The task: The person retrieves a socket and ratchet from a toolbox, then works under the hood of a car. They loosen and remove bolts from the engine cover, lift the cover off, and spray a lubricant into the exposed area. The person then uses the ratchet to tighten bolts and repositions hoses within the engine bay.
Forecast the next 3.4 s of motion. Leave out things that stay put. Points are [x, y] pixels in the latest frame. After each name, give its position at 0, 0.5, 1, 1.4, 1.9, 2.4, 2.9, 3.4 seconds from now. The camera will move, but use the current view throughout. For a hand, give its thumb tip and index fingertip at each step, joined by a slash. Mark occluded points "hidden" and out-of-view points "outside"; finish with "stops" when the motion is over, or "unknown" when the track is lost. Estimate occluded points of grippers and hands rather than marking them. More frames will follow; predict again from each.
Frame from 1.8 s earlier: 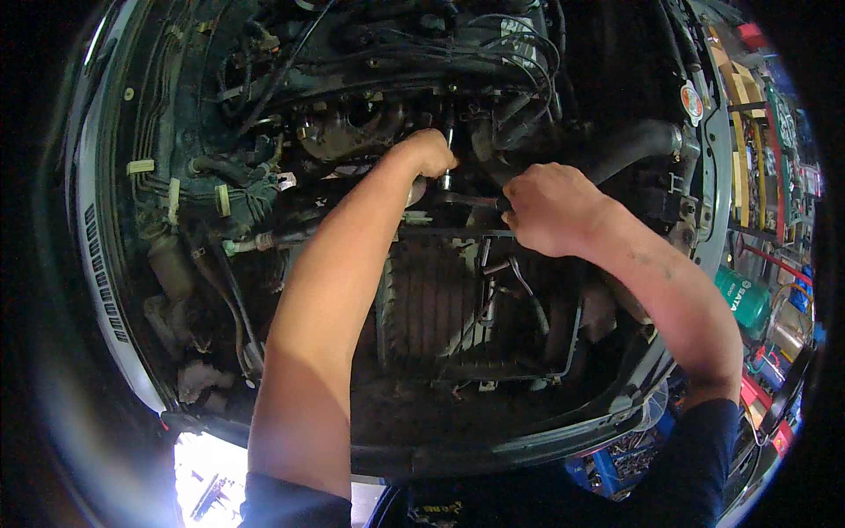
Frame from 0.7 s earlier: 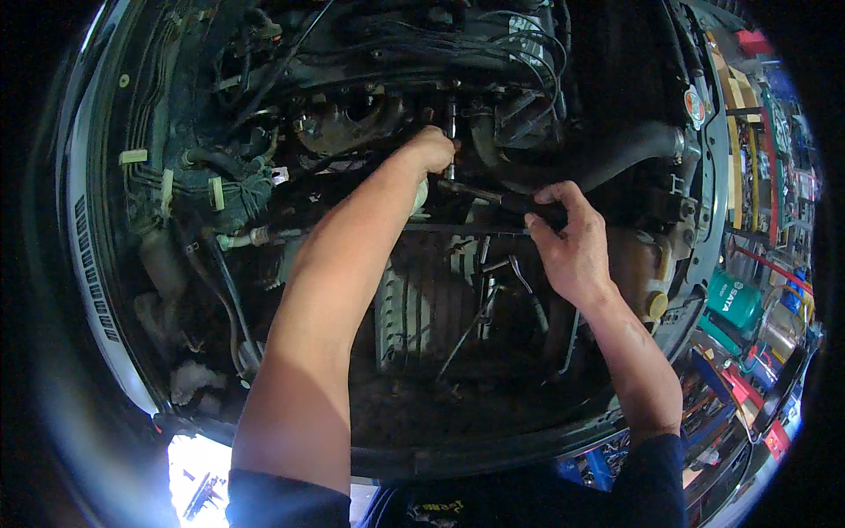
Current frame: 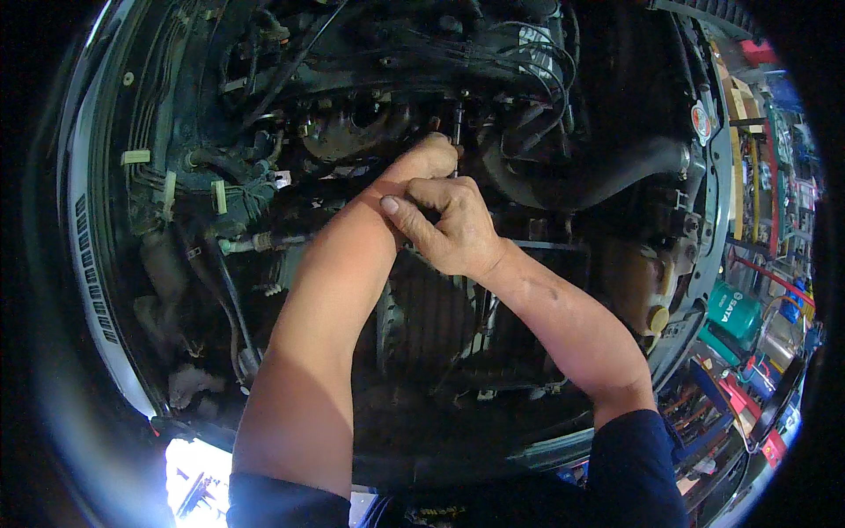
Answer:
ratchet wrench with socket extension: [457, 135] [454, 171] [468, 166] hidden hidden hidden hidden [473, 183]
left hand: [458, 158]/[450, 161] [441, 158]/[433, 155] [402, 397]/[390, 382] [484, 468]/[465, 462] [492, 462]/[479, 466] [491, 464]/[479, 467] [489, 463]/[477, 468] [497, 459]/[486, 471]
right hand: [395, 198]/[414, 211] [382, 210]/[386, 209] [371, 208]/[384, 197] [346, 198]/[359, 182] [360, 181]/[365, 162] [348, 171]/[356, 153] [417, 206]/[433, 181] [480, 163]/[498, 148]

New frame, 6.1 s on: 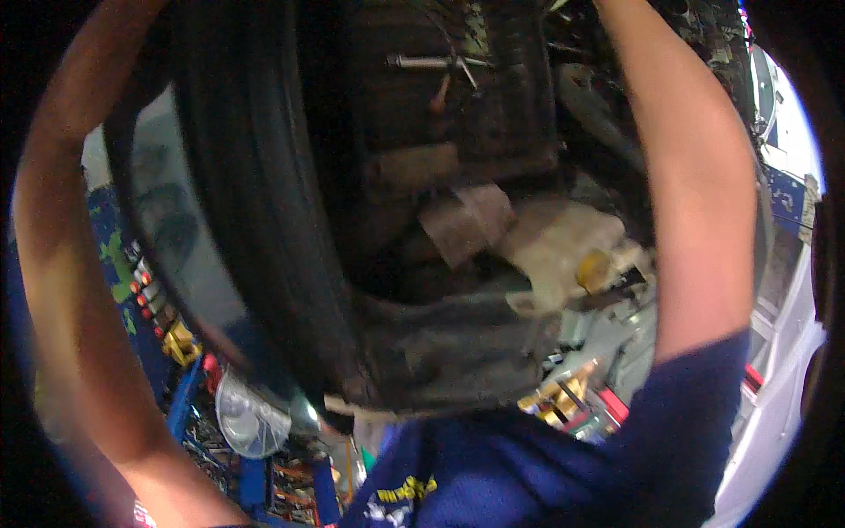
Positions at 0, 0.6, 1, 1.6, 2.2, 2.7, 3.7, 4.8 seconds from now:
ratchet wrench with socket extension: hidden [565, 51] [560, 50] [552, 48] [546, 29] [540, 14] hidden [542, 18]
left hand: outside outside outside outside outside outside [191, 2]/outside [199, 3]/outside
right hand: outside [562, 97]/[570, 86] [552, 0]/[579, 16] [564, 80]/[571, 59] [551, 33]/[561, 21] outside [566, 42]/[564, 36] outside

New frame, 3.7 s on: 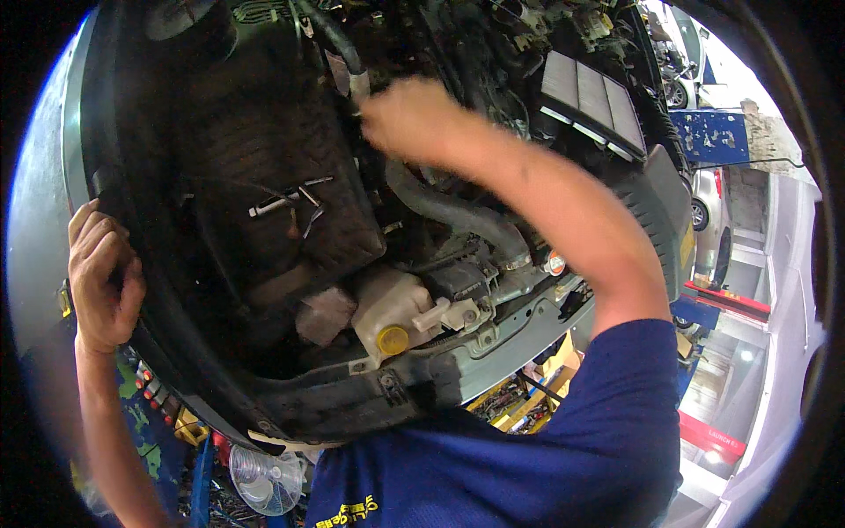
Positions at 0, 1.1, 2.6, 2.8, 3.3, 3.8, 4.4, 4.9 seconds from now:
ratchet wrench with socket extension: hidden [365, 111] [371, 26] [379, 40] [375, 50] [368, 54] [370, 61] [375, 63]
left hand: [128, 266]/[118, 262] [133, 270]/[118, 268] [139, 273]/[123, 269] [138, 276]/[123, 269] stops
right hand: [380, 131]/[383, 122] [357, 75]/[358, 64] outside outside outside [356, 29]/[366, 20] [362, 41]/[361, 32] [360, 39]/[372, 32]

